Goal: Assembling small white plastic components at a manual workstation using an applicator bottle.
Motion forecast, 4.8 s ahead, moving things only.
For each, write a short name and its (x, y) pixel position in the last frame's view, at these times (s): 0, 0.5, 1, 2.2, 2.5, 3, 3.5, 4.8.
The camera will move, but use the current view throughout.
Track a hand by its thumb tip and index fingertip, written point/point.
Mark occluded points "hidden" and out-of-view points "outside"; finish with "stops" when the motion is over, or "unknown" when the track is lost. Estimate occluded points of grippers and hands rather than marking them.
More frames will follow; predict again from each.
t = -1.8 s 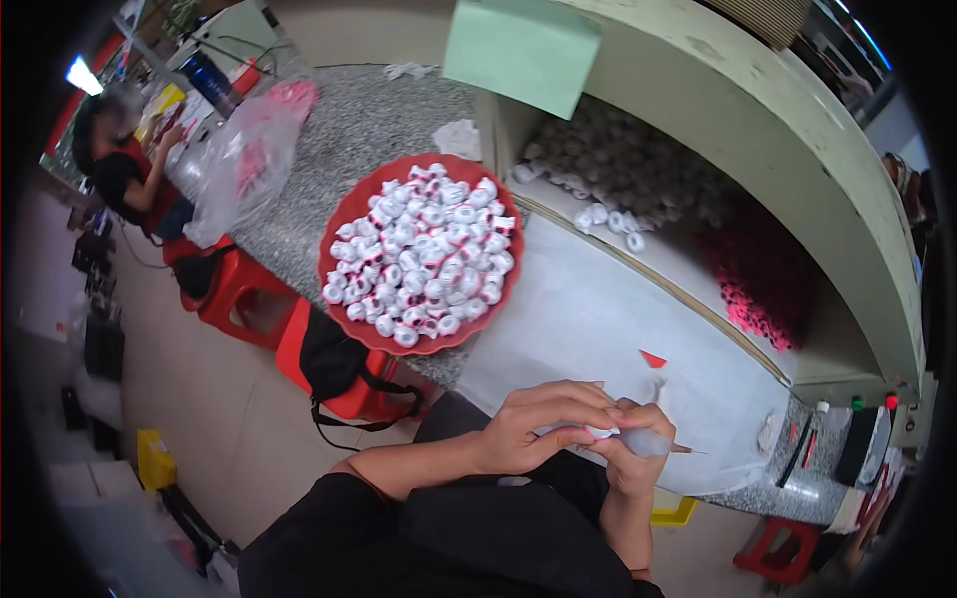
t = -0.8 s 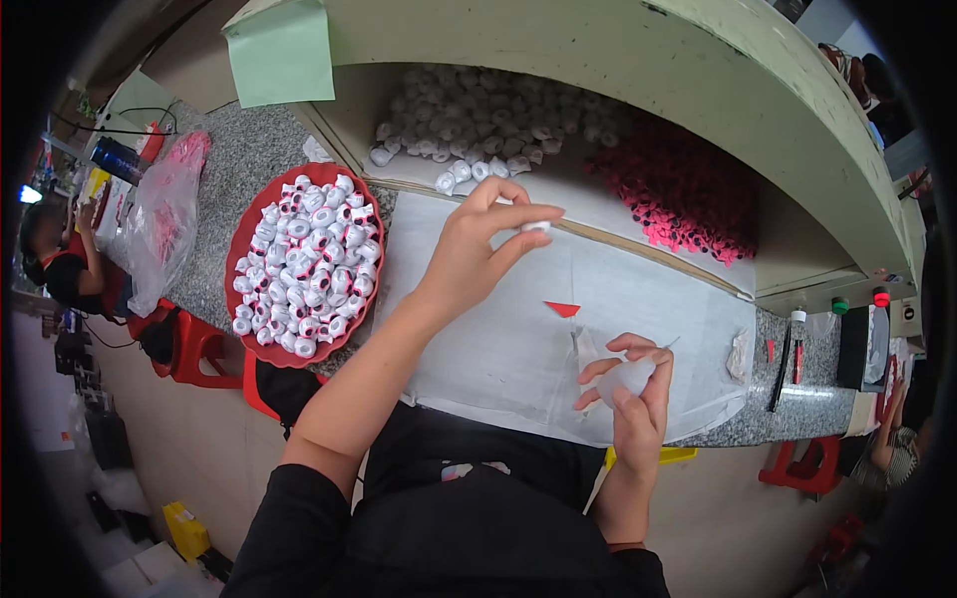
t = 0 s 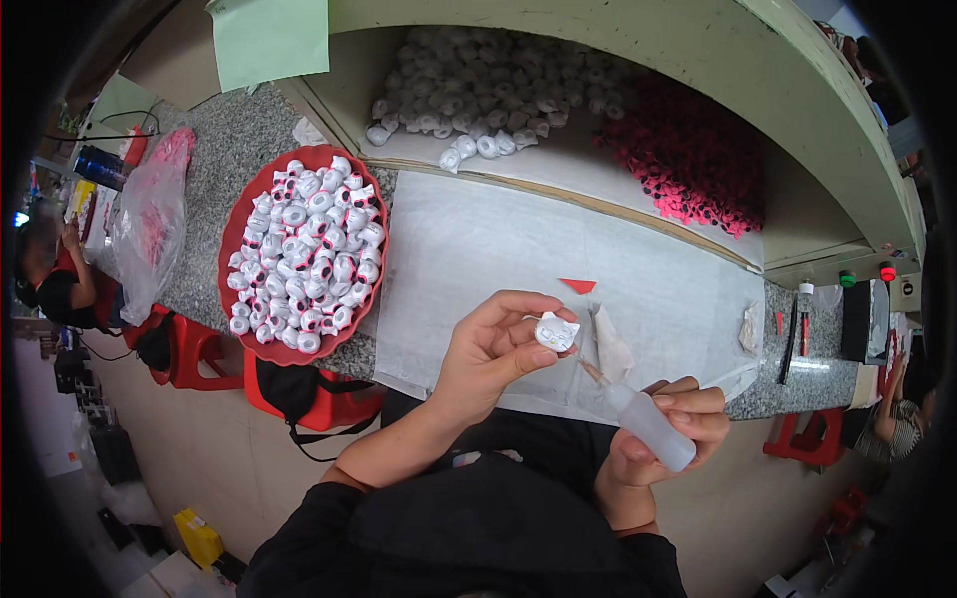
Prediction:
translucent needle-tip glue bottle: (652, 428) (639, 430) (639, 433) (659, 402) (662, 212) (583, 163) (725, 343) (714, 361)
white plastic toy head: (556, 332) (548, 329) (557, 336) (542, 324) (494, 275) (500, 255) (700, 316) (652, 312)
tiny pink toy sunglasses: hidden hidden hidden hidden hidden hidden (700, 323) (665, 353)
left hand: (553, 358)/(554, 306) (548, 355)/(546, 304) (553, 363)/(554, 309) (540, 354)/(544, 311) (501, 306)/(491, 260) (502, 281)/(488, 235) (690, 330)/(705, 297) (642, 336)/(656, 300)
right hand: (622, 462)/(675, 415) (601, 464)/(664, 425) (587, 451)/(664, 433) (630, 417)/(678, 394) (649, 219)/(657, 194) (588, 183)/(588, 168) (701, 335)/(710, 331) (672, 357)/(687, 353)

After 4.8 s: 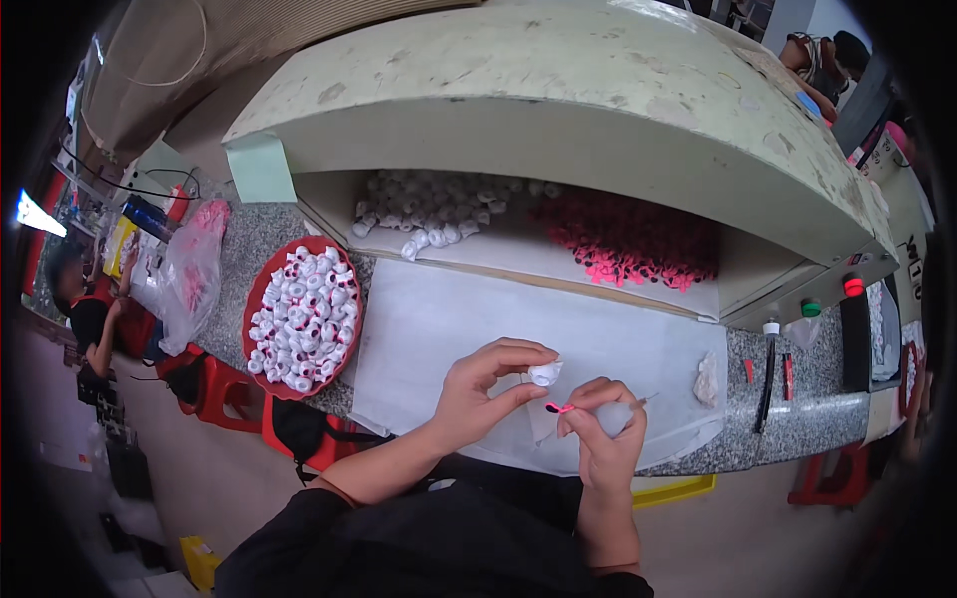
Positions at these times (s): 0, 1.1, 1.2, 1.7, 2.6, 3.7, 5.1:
translucent needle-tip glue bottle: (615, 416) (499, 428) (501, 429) (512, 420) (495, 423) (531, 396) (536, 410)
white plastic toy head: (544, 372) (462, 421) (462, 422) (474, 409) (450, 412) hidden hidden
tiny pink toy sunglasses: (559, 408) (459, 428) (460, 429) (472, 418) (443, 421) hidden hidden
left hand: (538, 394)/(545, 361) (448, 434)/(455, 414) (448, 434)/(455, 415) (463, 419)/(473, 402) (434, 427)/(446, 398) (367, 349)/(357, 320) (451, 398)/(453, 390)
right hand: (568, 412)/(583, 408) (462, 437)/(470, 413) (463, 436)/(472, 413) (472, 424)/(486, 404) (452, 430)/(459, 403) (506, 406)/(524, 359) (527, 431)/(558, 395)

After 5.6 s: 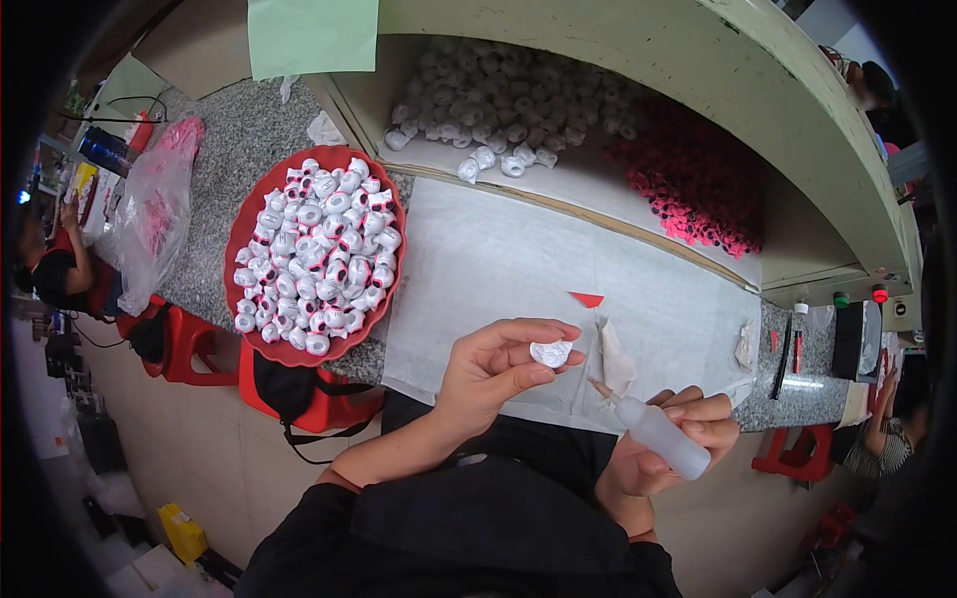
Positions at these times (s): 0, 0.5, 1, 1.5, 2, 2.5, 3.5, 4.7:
translucent needle-tip glue bottle: (662, 437) (642, 444) (643, 443) (640, 447) (633, 446) (681, 357) (635, 355) (636, 386)
white plastic toy head: (550, 353) (555, 352) (554, 354) (553, 357) (555, 360) (498, 303) (576, 351) (568, 367)
tiny pink toy sunglasses: hidden hidden hidden hidden hidden hidden (597, 339) (573, 376)
left hand: (548, 374)/(551, 340) (552, 379)/(551, 328) (549, 381)/(549, 330) (553, 382)/(552, 334) (556, 389)/(564, 345) (506, 337)/(497, 288) (571, 371)/(577, 325) (561, 389)/(572, 358)
right hand: (649, 466)/(693, 424) (609, 482)/(664, 438) (612, 478)/(667, 439) (610, 481)/(664, 442) (597, 482)/(655, 440) (660, 353)/(692, 333) (597, 343)/(603, 326) (581, 381)/(594, 373)

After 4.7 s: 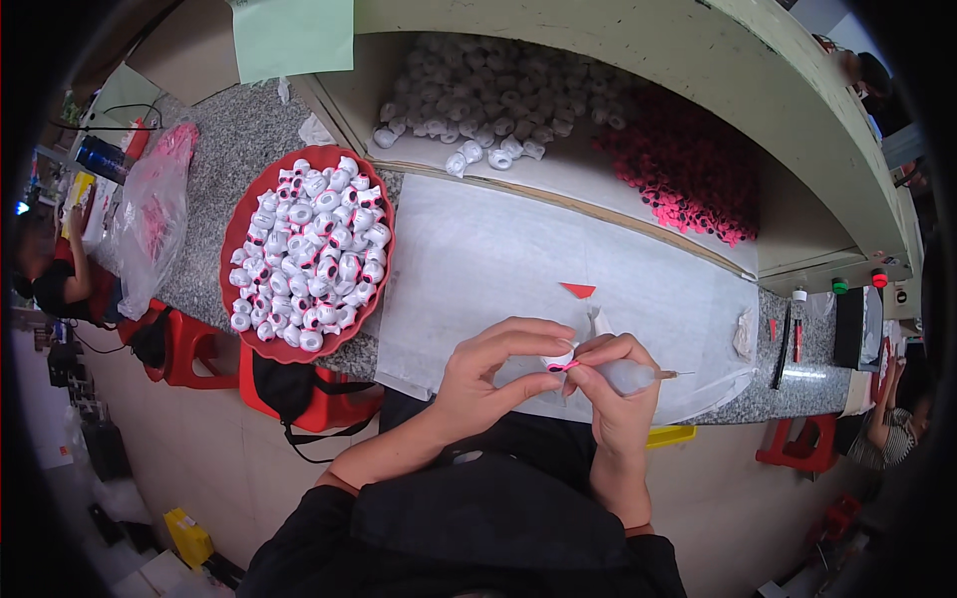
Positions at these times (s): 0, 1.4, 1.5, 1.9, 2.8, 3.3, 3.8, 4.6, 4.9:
translucent needle-tip glue bottle: (628, 375) (595, 358) (606, 350) (636, 374) (647, 424) (633, 431) (636, 431) (636, 426) (676, 332)
white plastic toy head: hidden hidden hidden hidden (548, 334) (549, 337) (552, 338) (549, 341) (470, 283)
left hand: (552, 380)/(561, 348) (322, 289)/(308, 269) (336, 265)/(322, 237) (526, 156)/(529, 137) (537, 357)/(545, 304) (538, 360)/(544, 309) (543, 361)/(548, 313) (544, 370)/(555, 326) (473, 316)/(462, 262)
right hand: (572, 371)/(585, 363) (548, 358)/(559, 306) (565, 351)/(581, 298) (616, 376)/(640, 323) (620, 452)/(672, 412) (596, 456)/(652, 423) (593, 456)/(658, 426) (599, 444)/(659, 419) (651, 331)/(679, 313)

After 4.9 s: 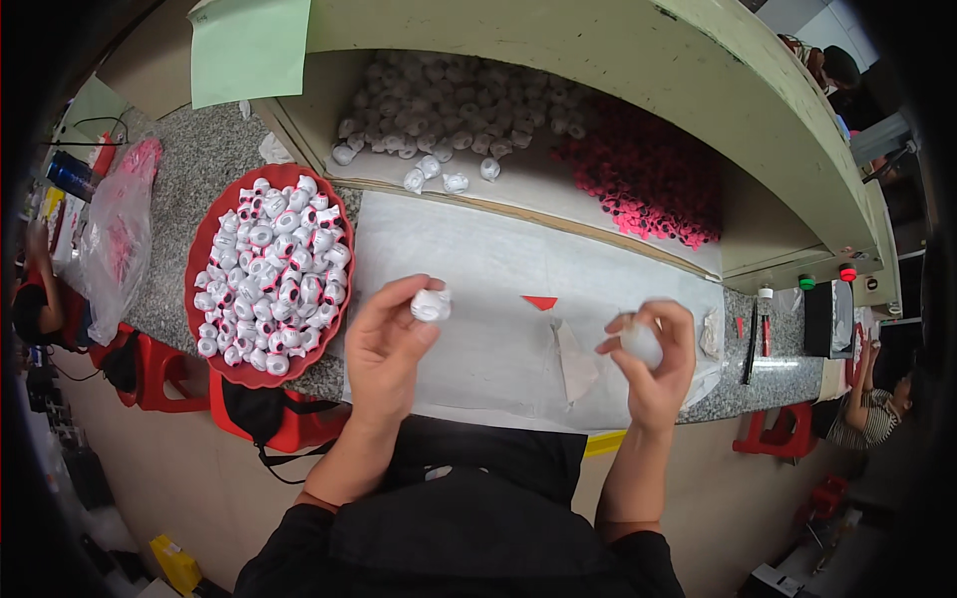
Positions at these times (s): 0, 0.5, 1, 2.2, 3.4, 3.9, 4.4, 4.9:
translucent needle-tip glue bottle: (641, 342) (588, 207) (610, 305) (593, 377) (579, 398) (581, 402) (590, 407) (577, 367)
white plastic toy head: (431, 305) (404, 299) (503, 327) (525, 367) (529, 391) (531, 391) (537, 400) hidden
tiny pink toy sunglasses: hidden hidden (555, 282) (528, 379) (530, 401) (529, 400) hidden hidden
left hand: (436, 337)/(422, 283) (411, 327)/(393, 274) (500, 350)/(496, 299) (515, 389)/(523, 362) (514, 402)/(530, 383) (514, 403)/(532, 375) (517, 423)/(535, 398) (327, 316)/(315, 286)
right hand: (615, 343)/(644, 324) (589, 215)/(596, 199) (565, 297)/(570, 288) (542, 384)/(555, 377) (526, 407)/(537, 379) (527, 406)/(536, 374) (538, 416)/(554, 384) (535, 379)/(565, 303)

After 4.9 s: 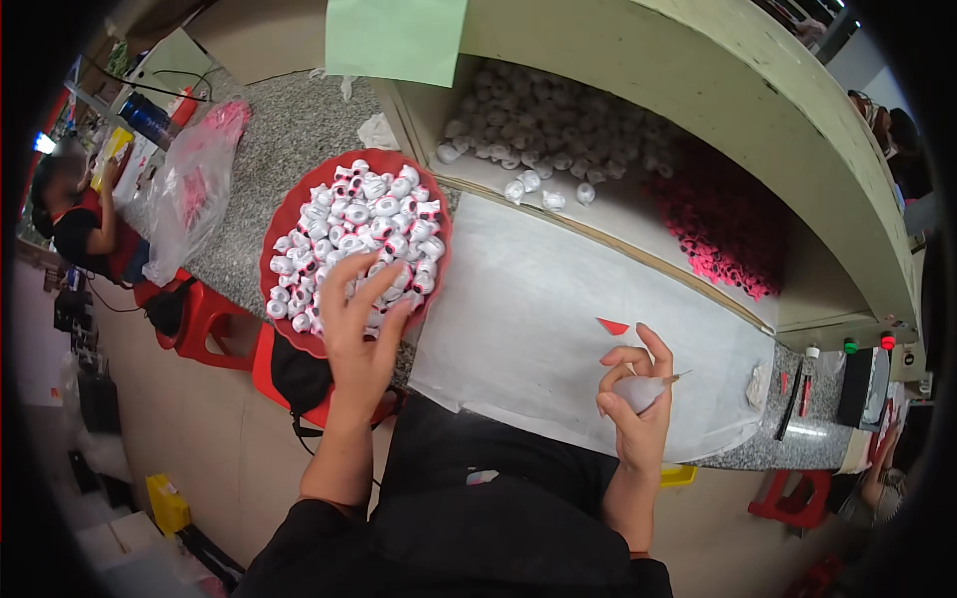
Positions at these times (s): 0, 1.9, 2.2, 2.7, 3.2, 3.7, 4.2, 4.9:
translucent needle-tip glue bottle: (639, 392) (645, 474) (652, 473) (645, 475) (644, 475) (700, 277) (691, 297) (649, 394)
white plastic toy head: (585, 193) (578, 377) (579, 378) (580, 384) (578, 381) (531, 325) (546, 324) (584, 379)
tiny pink toy sunglasses: hidden hidden hidden hidden hidden hidden (642, 285) (587, 389)
left hand: (413, 304)/(408, 273) (569, 397)/(579, 351) (570, 399)/(580, 352) (571, 406)/(585, 363) (570, 405)/(587, 368) (531, 354)/(530, 303) (539, 348)/(540, 300) (575, 399)/(591, 367)
right hand: (599, 397)/(637, 330) (605, 500)/(667, 468) (618, 494)/(674, 470) (607, 496)/(668, 472) (600, 493)/(663, 473) (684, 280)/(696, 259) (658, 295)/(658, 294) (601, 396)/(609, 389)

